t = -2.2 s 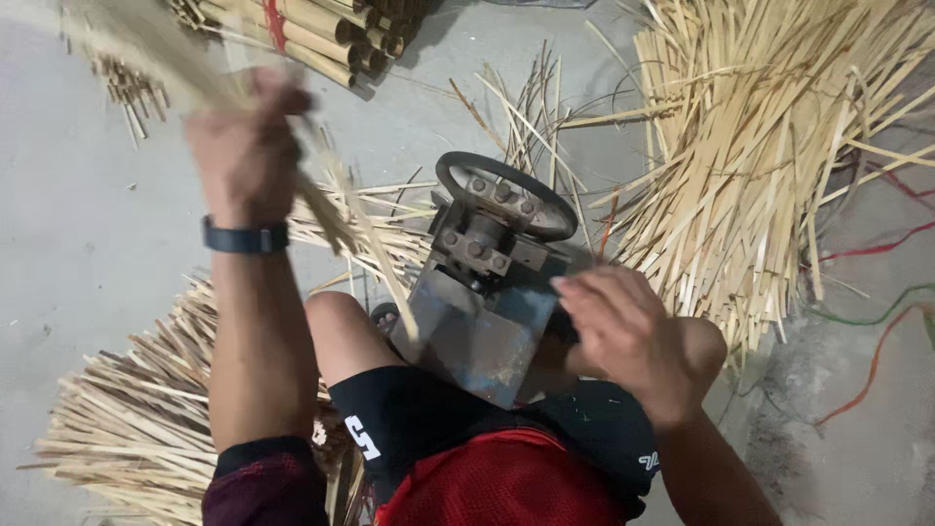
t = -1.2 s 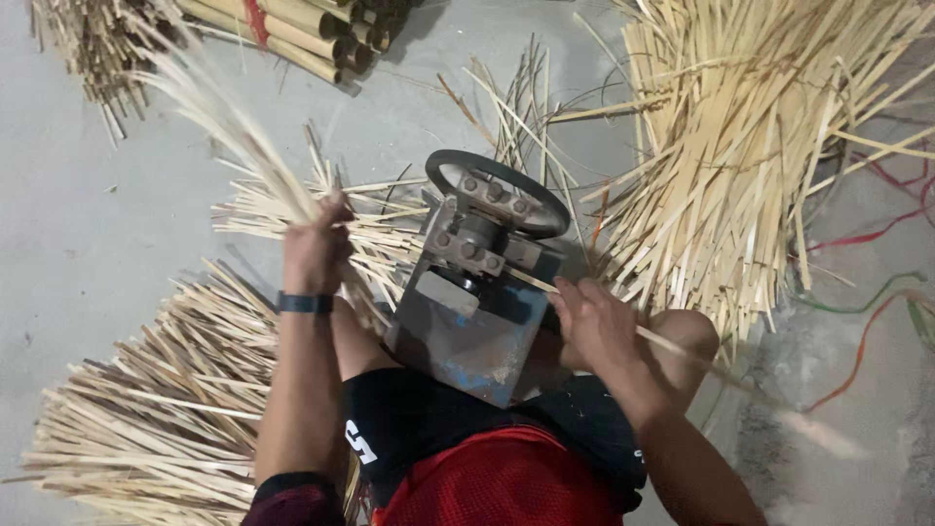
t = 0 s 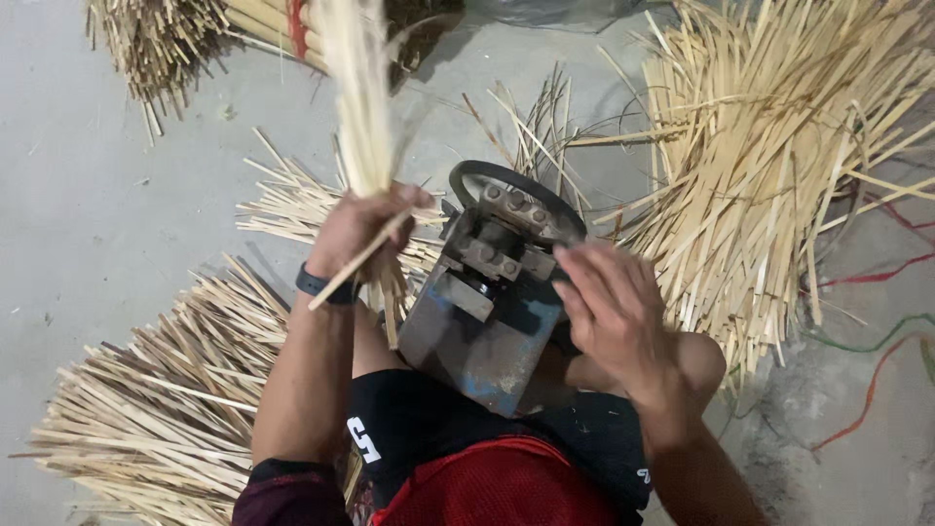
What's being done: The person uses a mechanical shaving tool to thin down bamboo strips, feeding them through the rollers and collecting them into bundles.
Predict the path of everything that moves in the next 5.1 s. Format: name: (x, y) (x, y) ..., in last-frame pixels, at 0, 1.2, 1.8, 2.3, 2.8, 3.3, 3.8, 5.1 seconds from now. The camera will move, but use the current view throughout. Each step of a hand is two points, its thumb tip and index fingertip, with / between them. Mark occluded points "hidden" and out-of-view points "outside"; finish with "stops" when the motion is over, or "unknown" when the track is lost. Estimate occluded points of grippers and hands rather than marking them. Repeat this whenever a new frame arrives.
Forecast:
bundle of thin shaved bamboo strips: (365, 131) (337, 176) (363, 140) (733, 175) hidden hidden hidden hidden
thick bundle of flat bamboo strips: hidden hidden hidden hidden hidden (202, 431) (218, 414) (221, 301)
single bamboo strip: (362, 260) (541, 292) hidden hidden hidden hidden hidden hidden
left hand: (407, 199)/(413, 195) (400, 199)/(398, 209) (437, 187)/(444, 179) (556, 365)/(553, 314) (211, 446)/(162, 520) (255, 435)/(198, 497) (249, 425)/(204, 471) (211, 390)/(205, 387)
right hand: (557, 286)/(559, 255) (578, 315)/(581, 312) (585, 335)/(579, 310) (701, 248)/(726, 271) (555, 255)/(572, 240) (279, 411)/(290, 368) (274, 408)/(305, 371) (271, 376)/(244, 369)

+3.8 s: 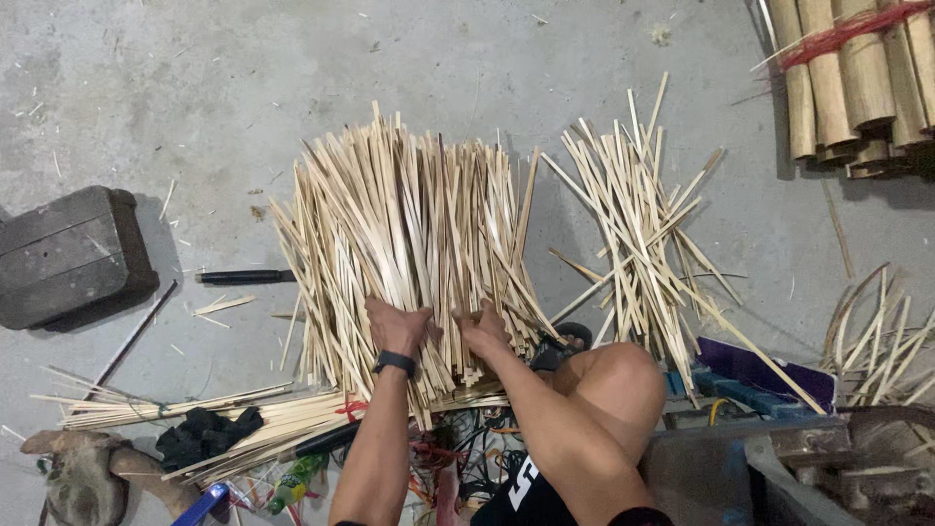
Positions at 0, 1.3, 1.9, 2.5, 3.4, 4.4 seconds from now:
thick bundle of flat bamboo strips: (409, 263) (579, 266) (646, 316) outside outside outside
left hand: (429, 310)/(368, 299) (477, 305)/(452, 270) (634, 442)/(594, 368) outside outside outside
right hand: (449, 312)/(483, 300) (549, 379)/(527, 335) (586, 429)/(602, 371) outside outside outside

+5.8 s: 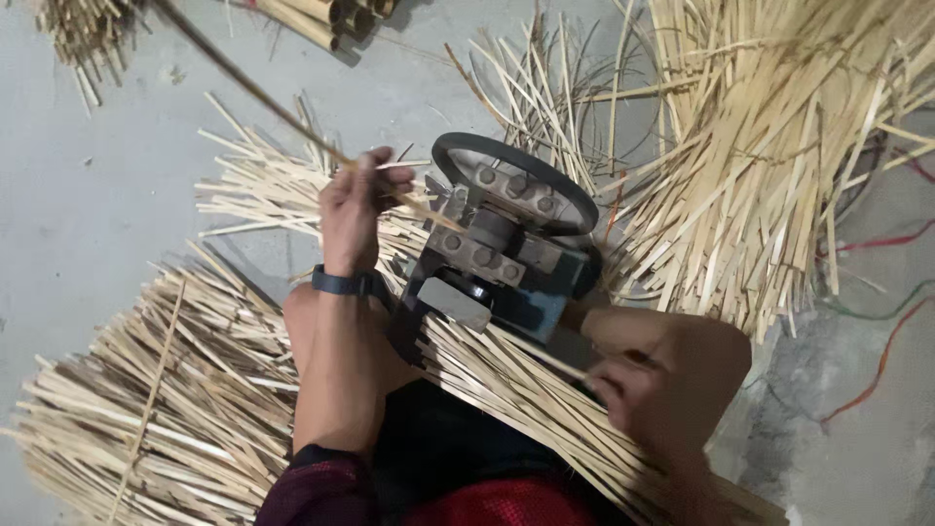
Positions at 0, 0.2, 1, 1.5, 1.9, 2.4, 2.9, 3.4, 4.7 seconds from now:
small bunch of curled shaved bamboo strips: hidden hidden hidden (253, 151) (262, 160) (264, 159) (315, 168) (250, 165) (291, 163)
single bamboo strip: (314, 139) (236, 144) (295, 126) hidden hidden hidden hidden hidden hidden
single bamboo strip: (584, 377) (644, 370) (529, 278) hidden hidden hidden hidden hidden hidden
single bamboo strip: hidden hidden hidden hidden (616, 390) (651, 339) (518, 275) (238, 99) hidden
single bamboo strip: hidden hidden hidden hidden hidden hidden hidden (608, 373) (560, 291)
left hand: (360, 161)/(382, 155) (310, 158)/(334, 150) (351, 172)/(387, 173) (315, 170)/(339, 167) (299, 166)/(336, 179) (281, 174)/(331, 190) (369, 186)/(375, 185) (310, 150)/(327, 150) (363, 183)/(363, 177)
right hand: (595, 383)/(599, 379) (660, 376)/(658, 367) (608, 353)/(615, 334) (569, 400)/(574, 388) (588, 388)/(593, 376) (645, 352)/(650, 338) (610, 331)/(616, 312) (585, 349)/(585, 340) (601, 317)/(604, 306)

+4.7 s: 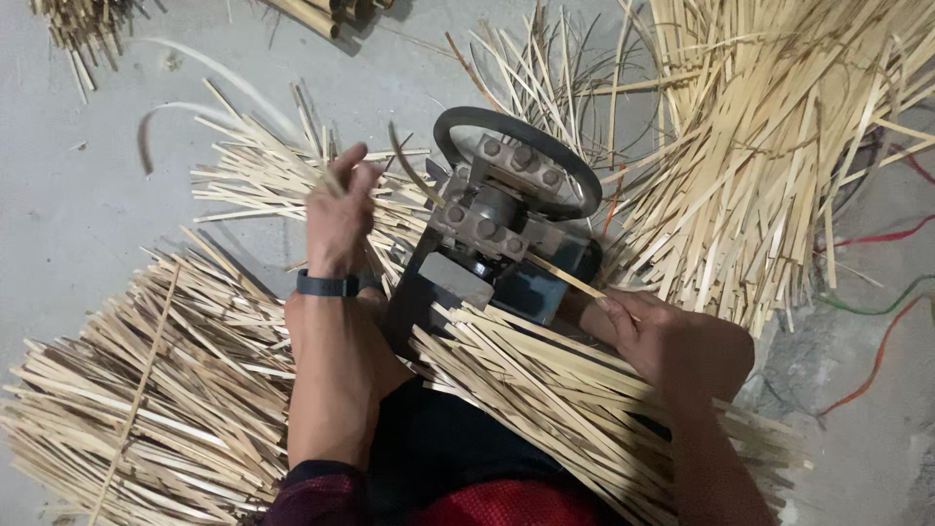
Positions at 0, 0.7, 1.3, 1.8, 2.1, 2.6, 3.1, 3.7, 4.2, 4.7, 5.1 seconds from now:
small bunch of curled shaved bamboo strips: (299, 143) (254, 145) (321, 159) (324, 166) (298, 161) (317, 161) (288, 155) (475, 198) (279, 154) (300, 154) (309, 155)
single bamboo strip: (562, 275) (255, 106) hidden hidden hidden hidden hidden hidden hidden hidden hidden
single bamboo strip: hidden (615, 343) (580, 281) (371, 158) hidden hidden hidden hidden hidden hidden hidden
single bamboo strip: hidden hidden hidden (603, 356) (673, 335) (546, 263) (258, 106) (712, 317) (736, 346) (724, 344) (619, 299)
left hand: (370, 164)/(370, 160) (310, 140)/(330, 143) (375, 164)/(385, 169) (355, 159)/(364, 169) (351, 162)/(362, 172) (376, 167)/(384, 178) (351, 144)/(357, 134) (432, 220)/(437, 224) (334, 151)/(354, 160) (360, 157)/(375, 168) (362, 156)/(377, 171)
right hand: (602, 300)/(606, 290) (608, 345)/(605, 347) (591, 291)/(591, 276) (585, 360)/(589, 356) (646, 326)/(648, 316) (594, 297)/(596, 276) (588, 328)/(590, 323) (650, 290)/(645, 288) (612, 298)/(621, 294) (596, 290)/(600, 287) (603, 313)/(607, 320)

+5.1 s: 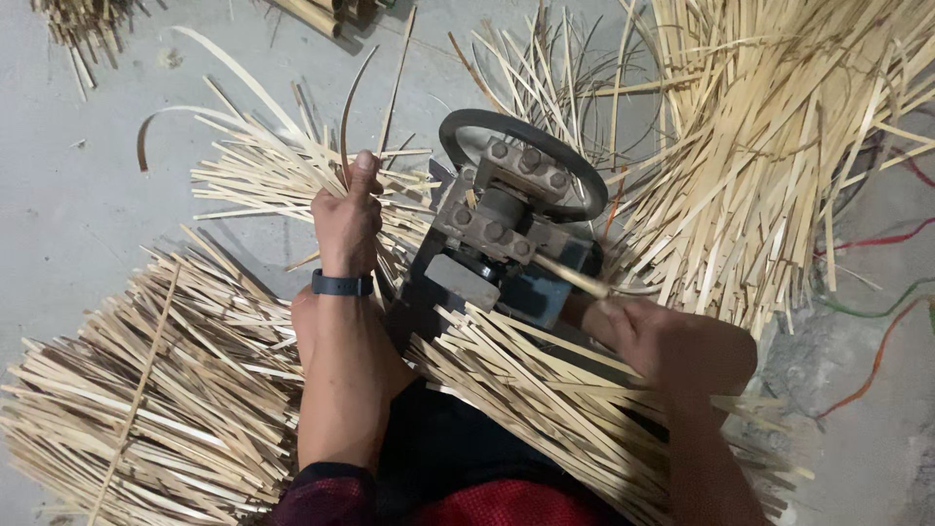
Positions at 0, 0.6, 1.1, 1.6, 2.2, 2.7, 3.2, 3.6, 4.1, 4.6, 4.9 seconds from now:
small bunch of curled shaved bamboo strips: (310, 153) (306, 152) (312, 155) (264, 151) (543, 197) (269, 150) (336, 148) (337, 145) (308, 155) (317, 153) (309, 149)
single bamboo strip: (621, 301) (720, 342) (442, 210) (234, 113) (574, 280) (727, 343) (566, 274) (451, 149) hidden hidden hidden
single bamboo strip: hidden hidden hidden hidden hidden hidden hidden hidden (688, 334) (589, 280) (353, 145)
left hand: (363, 155)/(378, 170) (355, 156)/(371, 166) (385, 167)/(395, 174) (326, 149)/(342, 144) (502, 258)/(502, 265) (311, 146)/(341, 158) (401, 155)/(403, 138) (419, 169)/(419, 153) (362, 153)/(381, 164) (381, 158)/(392, 172) (386, 159)/(394, 154)
right hand: (604, 315)/(608, 321) (650, 319)/(655, 312) (606, 301)/(605, 288) (583, 380)/(581, 369) (570, 290)/(571, 266) (602, 294)/(604, 286) (605, 310)/(605, 290) (589, 333)/(590, 320) (633, 313)/(631, 307) (578, 287)/(580, 277) (589, 345)/(590, 336)

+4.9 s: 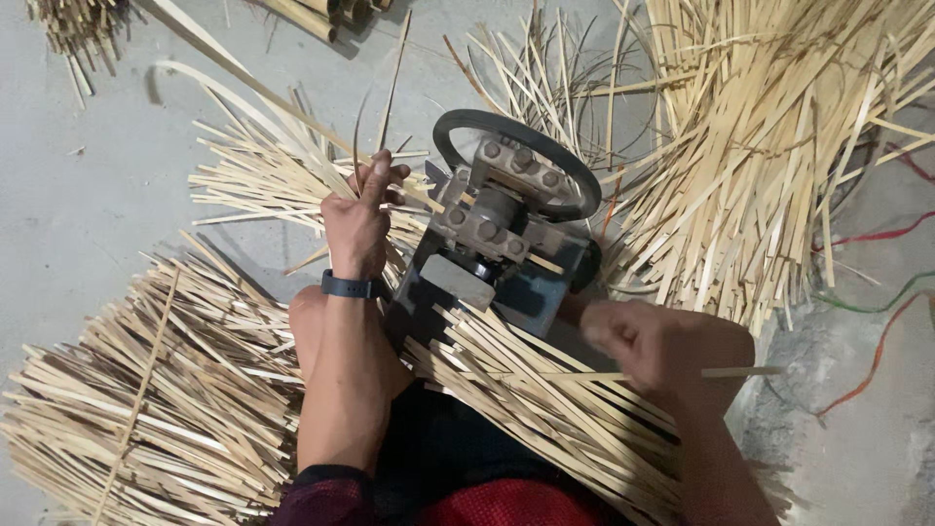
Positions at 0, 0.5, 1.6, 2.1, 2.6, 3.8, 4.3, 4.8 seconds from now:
small bunch of curled shaved bamboo strips: (307, 153) (277, 159) (300, 152) (629, 301) (261, 144) (253, 141) (263, 151) (313, 168)
single bamboo strip: hidden (695, 337) (300, 123) (606, 297) (736, 338) (246, 115) hidden hidden
single bamboo strip: hidden hidden hidden hidden hidden (597, 366) (713, 333) (551, 268)
left hand: (383, 162)/(391, 157) (301, 152)/(329, 143) (381, 161)/(381, 151) (540, 303)/(564, 289) (337, 137)/(356, 142) (318, 141)/(344, 141) (298, 150)/(338, 165) (356, 174)/(363, 189)
right hand: (587, 345)/(588, 336) (703, 344)/(700, 325) (576, 355)/(578, 337) (591, 301)/(589, 275) (619, 282)/(669, 291) (588, 371)/(588, 377) (622, 296)/(624, 287) (577, 285)/(584, 273)

